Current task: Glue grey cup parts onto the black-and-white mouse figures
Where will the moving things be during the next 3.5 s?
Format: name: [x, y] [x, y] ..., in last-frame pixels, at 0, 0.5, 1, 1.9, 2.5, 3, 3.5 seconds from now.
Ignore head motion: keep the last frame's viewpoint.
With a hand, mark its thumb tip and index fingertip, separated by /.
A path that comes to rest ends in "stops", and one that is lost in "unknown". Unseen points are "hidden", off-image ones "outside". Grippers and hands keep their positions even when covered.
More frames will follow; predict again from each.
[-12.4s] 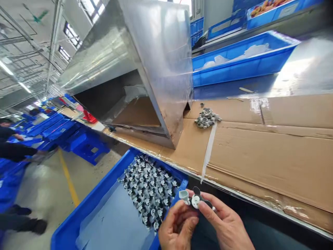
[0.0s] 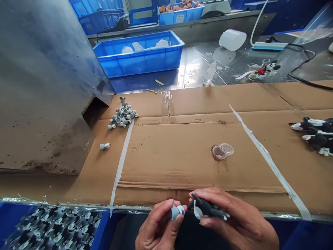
black-and-white mouse figure: [206, 208] [204, 207] [204, 207] [201, 209] [201, 209] [201, 212] [200, 213]
right hand: [203, 214]/[195, 196] [201, 213]/[194, 196] [201, 214]/[194, 196] [199, 210]/[191, 196] [198, 209]/[187, 198] [200, 212]/[189, 200] [199, 217]/[190, 202]

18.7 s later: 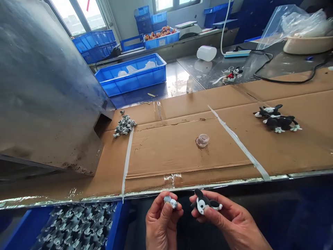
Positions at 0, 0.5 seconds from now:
grey cup part: [170, 201] [176, 207]
right hand: [201, 204]/[196, 192] [198, 198]/[191, 191]

